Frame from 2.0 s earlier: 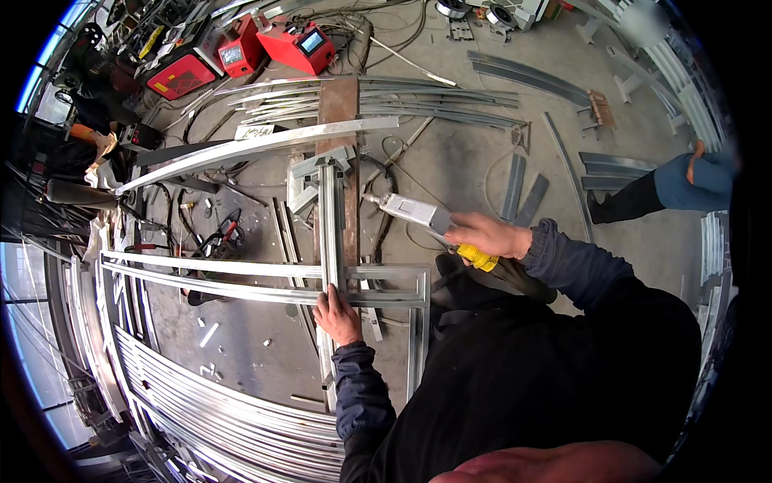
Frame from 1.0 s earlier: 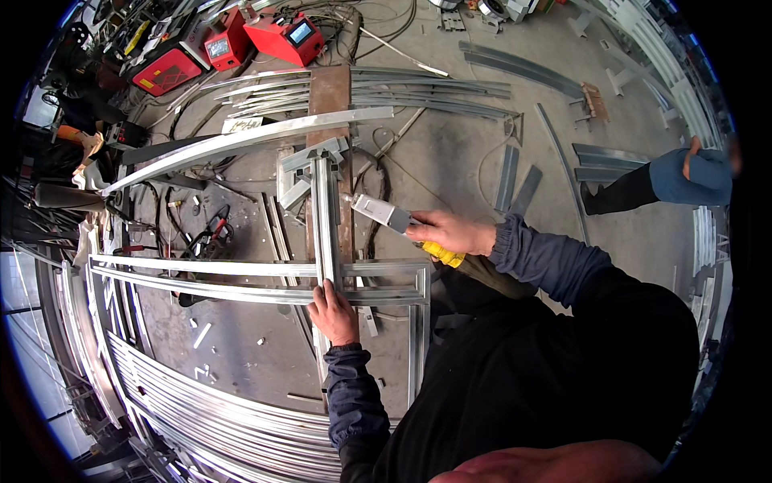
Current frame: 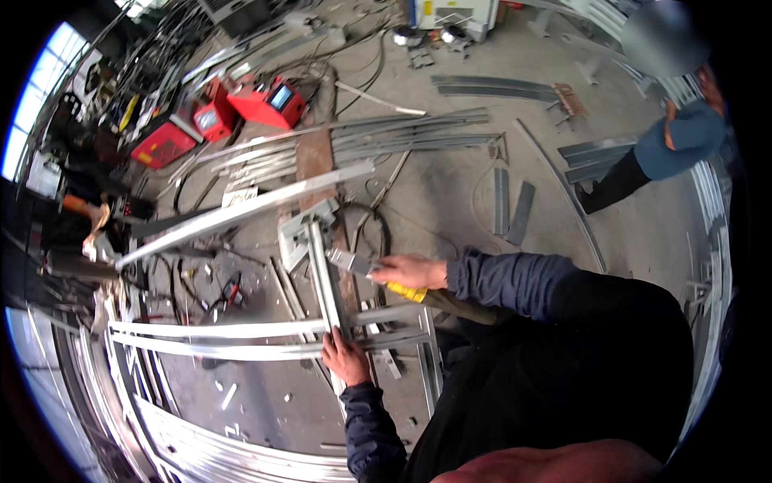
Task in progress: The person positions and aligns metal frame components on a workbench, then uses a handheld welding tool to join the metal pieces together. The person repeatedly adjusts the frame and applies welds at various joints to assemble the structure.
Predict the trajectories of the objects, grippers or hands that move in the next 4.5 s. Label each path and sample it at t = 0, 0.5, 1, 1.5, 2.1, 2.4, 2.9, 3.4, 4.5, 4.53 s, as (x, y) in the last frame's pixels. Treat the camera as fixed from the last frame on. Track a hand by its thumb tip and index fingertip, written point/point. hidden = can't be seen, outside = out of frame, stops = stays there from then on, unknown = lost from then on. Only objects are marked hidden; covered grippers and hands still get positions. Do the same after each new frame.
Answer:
silver handheld laser welding gun with yellow-taped grip: (364, 267) (358, 272) (355, 275) (399, 269) (356, 253) (344, 251) (336, 249) (344, 225) (346, 252) (348, 251)
left hand: (347, 343)/(333, 327) (343, 335)/(331, 323) (340, 326)/(330, 322) (344, 324)/(329, 309) (348, 322)/(330, 308) (346, 323)/(330, 308) (346, 320)/(330, 307) (356, 308)/(338, 295) (346, 323)/(329, 309) (345, 324)/(329, 309)
right hand: (372, 275)/(370, 277) (360, 279)/(359, 278) (359, 280)/(358, 279) (406, 278)/(403, 276) (365, 259)/(365, 267) (355, 256)/(356, 270) (337, 256)/(341, 269) (354, 224)/(365, 241) (351, 259)/(355, 273) (352, 259)/(355, 274)

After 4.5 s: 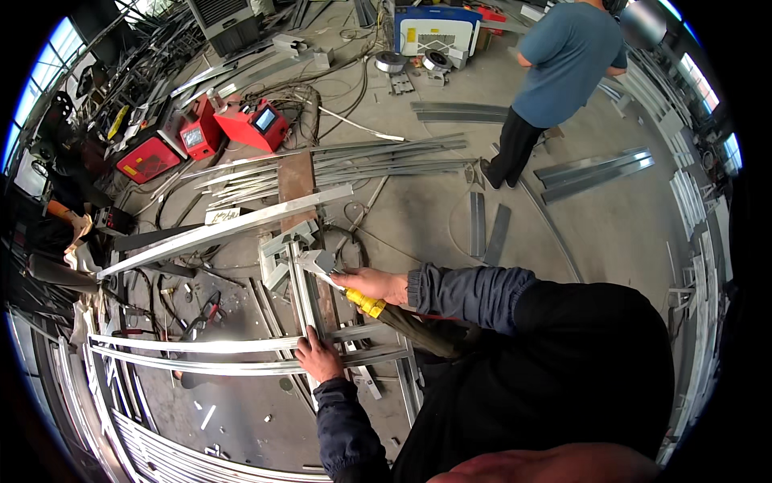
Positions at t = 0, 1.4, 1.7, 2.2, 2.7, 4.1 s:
silver handheld laser welding gun with yellow-taped grip: (327, 268) (324, 262) (320, 263) (317, 261) (321, 262) (339, 279)
right hand: (331, 276)/(334, 290) (326, 267)/(330, 287) (321, 268)/(327, 288) (320, 270)/(323, 287) (323, 270)/(323, 286) (345, 289)/(340, 292)

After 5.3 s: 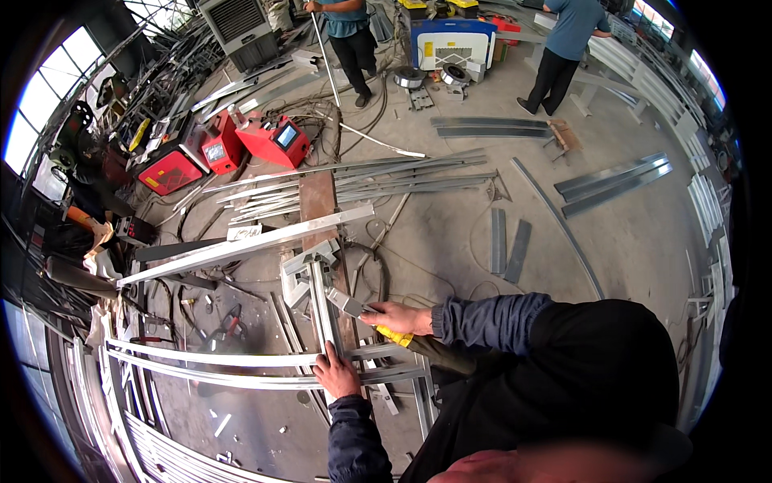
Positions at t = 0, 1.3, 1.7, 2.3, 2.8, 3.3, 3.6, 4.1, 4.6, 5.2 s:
silver handheld laser welding gun with yellow-taped grip: (355, 309) (363, 296) (361, 297) (358, 285) (350, 286) (351, 281) (350, 282) (346, 287) stops
right hand: (360, 318)/(356, 318) (372, 306)/(374, 312) (370, 306)/(374, 312) (367, 293)/(369, 302) (359, 292)/(358, 301) (363, 287)/(354, 300) (360, 288)/(349, 302) (356, 295)/(344, 302) stops

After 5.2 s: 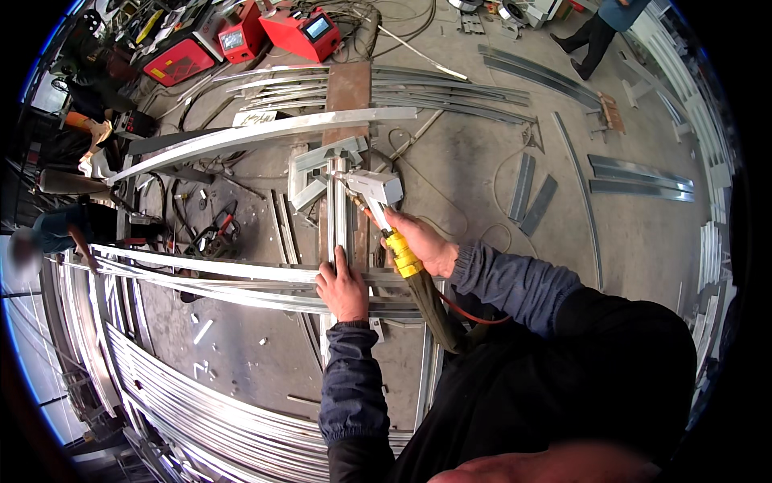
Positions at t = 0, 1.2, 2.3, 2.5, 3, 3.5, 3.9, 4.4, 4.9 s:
silver handheld laser welding gun with yellow-taped grip: (376, 197) (377, 200) (381, 194) (379, 195) (379, 194) (379, 196) (381, 197) (448, 120) outside
right hand: (388, 208)/(369, 219) (388, 213)/(372, 226) (394, 207)/(380, 226) (393, 206)/(379, 228) (392, 207)/(381, 224) (393, 209)/(377, 223) (395, 211)/(379, 223) (465, 178)/(425, 143) outside

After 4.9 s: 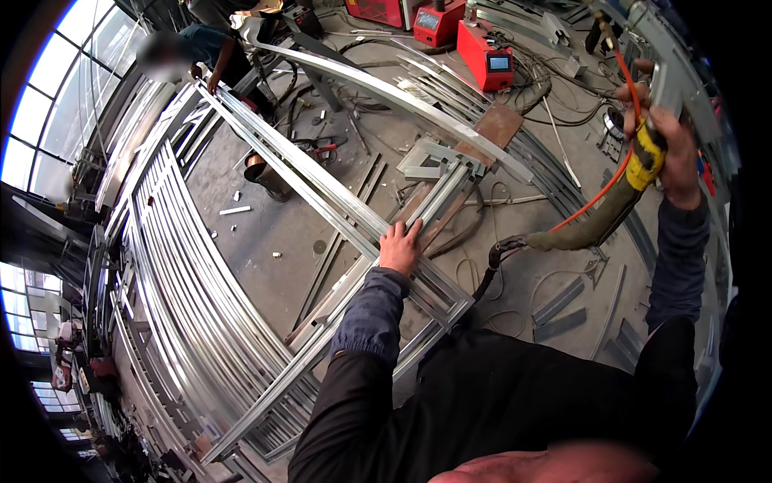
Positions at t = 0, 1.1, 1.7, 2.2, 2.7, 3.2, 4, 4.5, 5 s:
silver handheld laser welding gun with yellow-taped grip: (661, 91) (478, 94) (459, 122) (458, 125) (457, 130) (455, 129) (457, 126) (478, 104) (521, 155)
left hand: (417, 242)/(419, 219) (412, 261)/(418, 231) (414, 263)/(420, 233) (415, 262)/(421, 232) (416, 261)/(423, 232) (417, 262)/(422, 232) (414, 264)/(421, 233) (416, 258)/(422, 231) (416, 244)/(421, 219)
right hand: (657, 110)/(630, 65) (494, 96)/(483, 100) (477, 120)/(457, 134) (473, 125)/(466, 132) (475, 127)/(461, 140) (473, 126)/(464, 136) (475, 123)/(469, 130) (499, 110)/(470, 109) (533, 179)/(511, 154)

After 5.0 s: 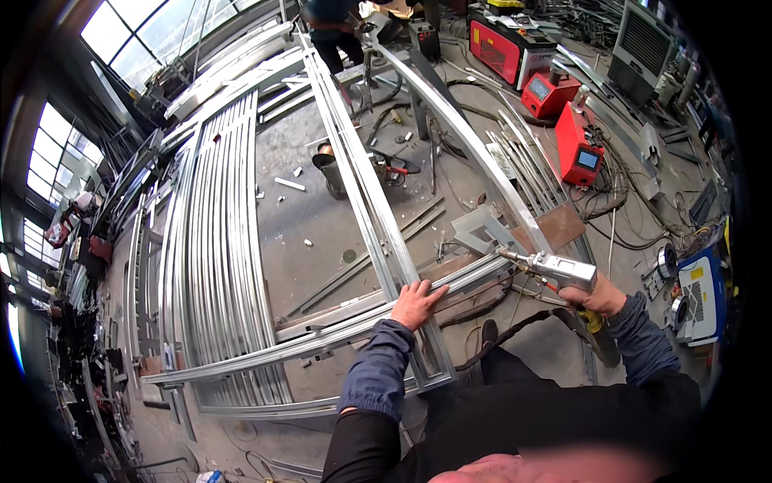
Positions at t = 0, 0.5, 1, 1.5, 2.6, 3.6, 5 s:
silver handheld laser welding gun with yellow-taped grip: (562, 272) (543, 364) (529, 354) (523, 360) (415, 396) (428, 375) (402, 361)
left hand: (432, 304)/(447, 284) (407, 314)/(418, 295) (366, 327)/(377, 309) (368, 334)/(377, 311) (317, 353)/(312, 333) (305, 352)/(309, 342) (310, 351)/(311, 343)
right hand: (561, 299)/(554, 265) (533, 390)/(539, 349) (520, 377)/(523, 340) (520, 381)/(521, 345) (412, 415)/(415, 380) (427, 395)/(425, 357) (414, 374)/(394, 342)

